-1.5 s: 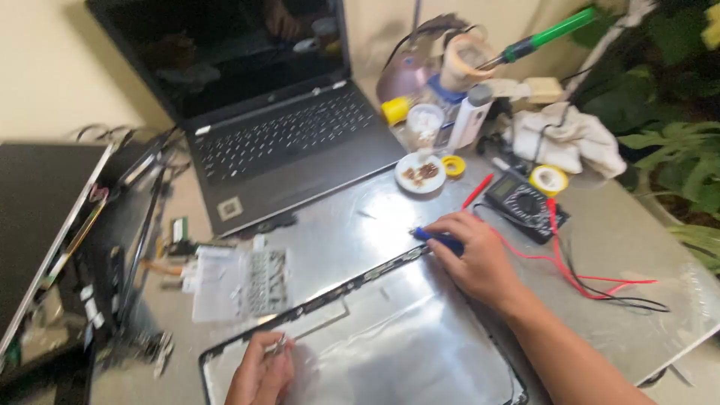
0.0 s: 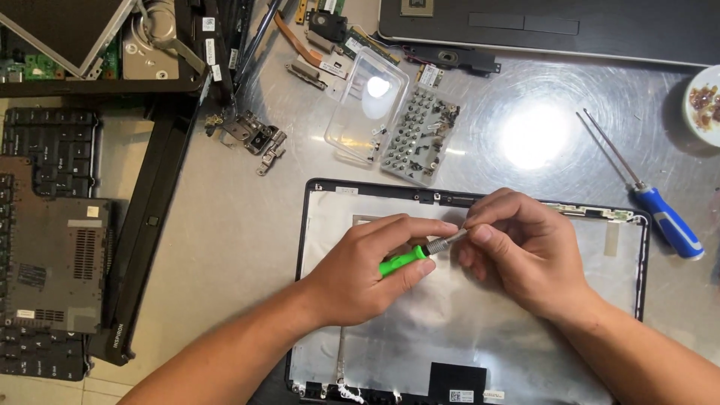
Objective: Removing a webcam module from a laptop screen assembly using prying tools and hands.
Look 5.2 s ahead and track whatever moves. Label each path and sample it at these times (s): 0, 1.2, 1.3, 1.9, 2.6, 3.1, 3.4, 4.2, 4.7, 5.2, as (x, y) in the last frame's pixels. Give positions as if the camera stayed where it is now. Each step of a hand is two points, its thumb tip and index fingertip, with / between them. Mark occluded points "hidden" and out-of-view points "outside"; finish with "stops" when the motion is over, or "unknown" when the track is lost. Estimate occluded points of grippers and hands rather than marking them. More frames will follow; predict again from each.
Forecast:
green-handled precision screwdriver: (412, 258) (395, 249) (395, 248) (390, 243) (391, 243) (391, 244) (383, 236) (364, 222) (348, 217) (350, 251)
small metal screwdriver bit: hidden hidden hidden hidden hidden hidden (417, 144) (392, 187) (369, 185) (379, 220)
left hand: (429, 262)/(452, 232) (402, 255)/(433, 228) (401, 256)/(432, 228) (398, 247)/(432, 218) (399, 249)/(433, 221) (400, 249)/(431, 222) (391, 241)/(426, 203) (374, 222)/(393, 183) (358, 220)/(370, 176) (371, 249)/(375, 206)
right hand: (477, 231)/(474, 230) (399, 123)/(395, 124) (401, 123)/(394, 124) (396, 131)/(392, 128) (398, 126)/(389, 124) (387, 139)/(394, 139) (425, 132)/(421, 134) (394, 177)/(400, 177) (374, 164)/(378, 157) (378, 159)/(381, 160)

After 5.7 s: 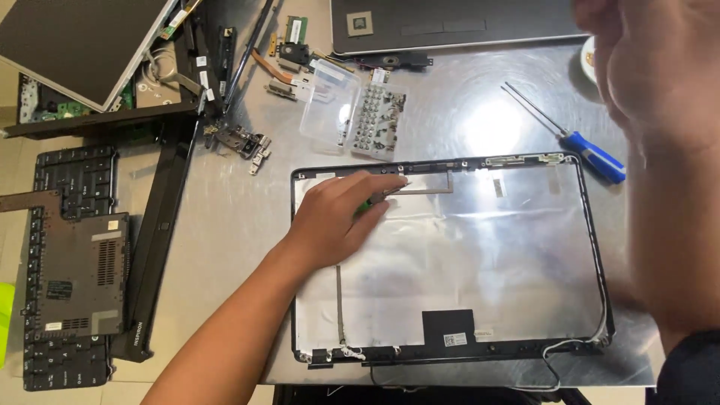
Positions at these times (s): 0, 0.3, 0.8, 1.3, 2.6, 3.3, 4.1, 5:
green-handled precision screwdriver: (369, 202) (382, 189) (402, 167) (392, 164) (397, 167) (404, 165) stops
left hand: (383, 202)/(399, 182) (390, 206)/(406, 187) (422, 162)/(435, 159) (416, 151)/(437, 156) (422, 145)/(438, 152) (433, 149)/(442, 157) (434, 148)/(439, 159) (431, 142)/(438, 160)
right hand: (590, 7)/(589, 31) (509, 131)/(497, 123) (467, 168)/(468, 159) (460, 161)/(466, 158) (458, 163)/(463, 157) (462, 157)/(466, 160) (461, 161)/(464, 163) (460, 161)/(460, 157)

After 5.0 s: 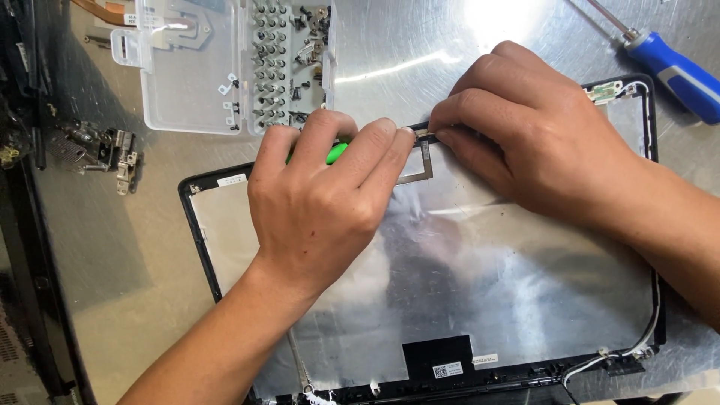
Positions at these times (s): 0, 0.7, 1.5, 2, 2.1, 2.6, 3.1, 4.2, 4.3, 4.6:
green-handled precision screwdriver: (339, 152) (339, 150) (387, 212) (418, 253) (413, 251) (347, 229) stops
small flat metal bit: (428, 133) (428, 133) (424, 127) (467, 76) (456, 81) stops
small metal screwdriver bit: hidden hidden hidden (431, 260) (426, 257) (409, 240) stops
left hand: (372, 115)/(393, 141) (374, 119)/(397, 136) (367, 126)/(388, 114) (406, 200)/(391, 237) (415, 200)/(386, 238) (342, 160)/(341, 155) (314, 156)/(332, 145) (324, 133)/(335, 127) (321, 131)/(335, 123) (316, 130)/(332, 123)
right hand: (436, 126)/(436, 117) (434, 128)/(437, 119) (436, 124)/(436, 115) (475, 72)/(485, 68) (474, 72)/(478, 74) (444, 136)/(455, 115) (447, 134)/(466, 120) (455, 127)/(465, 116) stops

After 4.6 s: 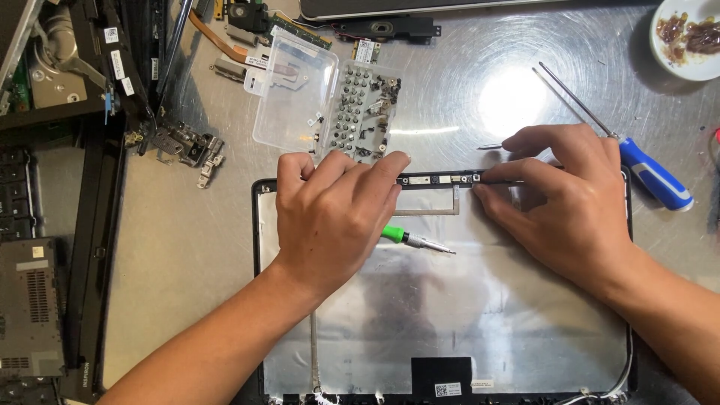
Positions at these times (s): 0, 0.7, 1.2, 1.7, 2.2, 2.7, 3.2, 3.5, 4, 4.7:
left hand: (379, 165)/(399, 162) (401, 167)/(407, 165) (410, 169)/(404, 174) (411, 176)/(402, 179) (402, 169)/(399, 187) (411, 180)/(400, 176) (400, 176)/(401, 175) (384, 162)/(392, 187) (365, 162)/(391, 189) (390, 163)/(419, 179)
right hand: (478, 185)/(489, 175) (464, 176)/(473, 166) (465, 177)/(474, 169) (462, 176)/(473, 168) (465, 179)/(468, 171) (468, 184)/(468, 175) (471, 185)/(475, 175) (469, 184)/(474, 174) (465, 172)/(470, 161) (472, 167)/(476, 161)

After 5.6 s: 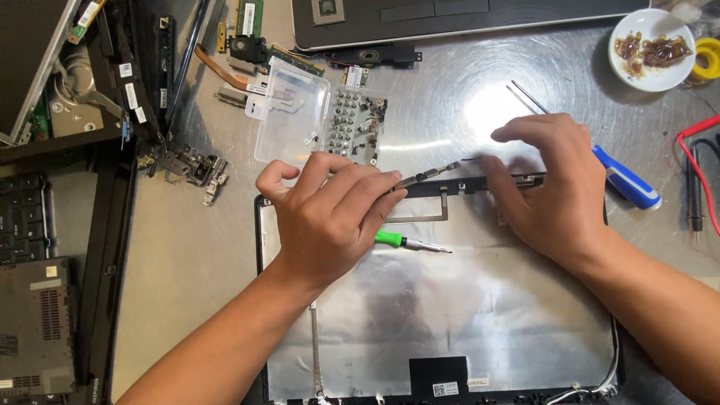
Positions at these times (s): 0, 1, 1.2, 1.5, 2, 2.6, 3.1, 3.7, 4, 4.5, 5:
green-handled precision screwdriver: (401, 241) (401, 241) (401, 241) (401, 241) (395, 251) (386, 249) (374, 246) (373, 249) (403, 255) (291, 208) (223, 167)
thin webcam module strip: (428, 174) (417, 166) (423, 150) (440, 150) (440, 143) stops
small metal screwdriver bit: (446, 251) (446, 251) (446, 251) (446, 251) (437, 260) (435, 252) (441, 246) (448, 237) (451, 244) (482, 182) (330, 156)
left hand: (403, 178)/(395, 180) (406, 172)/(396, 174) (413, 157)/(408, 155) (416, 162)/(419, 142) (388, 247)/(379, 237) (390, 258)/(378, 239) (363, 257)/(394, 226) (379, 237)/(427, 242) (391, 259)/(416, 241) (297, 218)/(308, 193) (217, 172)/(237, 159)
right hand: (488, 157)/(496, 141) (484, 149)/(487, 148) (489, 149)/(491, 147) (494, 147)/(493, 143) (491, 148)/(487, 146) (489, 154)/(490, 145) (492, 166)/(494, 151) (461, 250)/(449, 237) (457, 251)/(446, 240) (466, 190)/(475, 196) (333, 144)/(354, 156)

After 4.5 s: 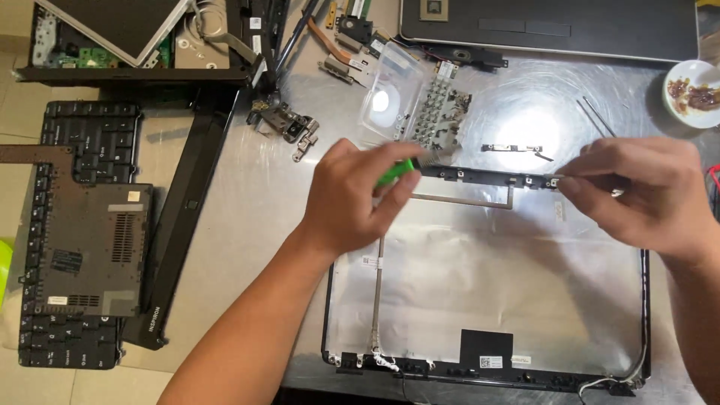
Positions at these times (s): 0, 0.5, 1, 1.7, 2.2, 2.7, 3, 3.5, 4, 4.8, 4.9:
green-handled precision screwdriver: (405, 169) (351, 123) (354, 124) (358, 126) (358, 125) (354, 124) (359, 123) (358, 126) (398, 162) (430, 215) (436, 221)
small metal screwdriver bit: (558, 179) (417, 138) (406, 133) hidden hidden hidden hidden hidden hidden hidden hidden
left hand: (416, 176)/(423, 158) (356, 124)/(360, 119) (360, 124)/(366, 121) (366, 125)/(369, 124) (365, 127)/(370, 126) (361, 124)/(369, 121) (364, 126)/(372, 122) (365, 130)/(372, 127) (413, 170)/(412, 163) (443, 221)/(437, 211) (449, 229)/(446, 217)
right hand: (556, 179)/(562, 185) (431, 125)/(452, 138) (442, 128)/(442, 138) (546, 161)/(551, 155) (530, 125)/(520, 113) (418, 130)/(411, 128) (415, 125)/(405, 121) (492, 94)/(479, 87) (541, 137)/(534, 134) (541, 141)/(542, 132) (542, 140)/(542, 132)

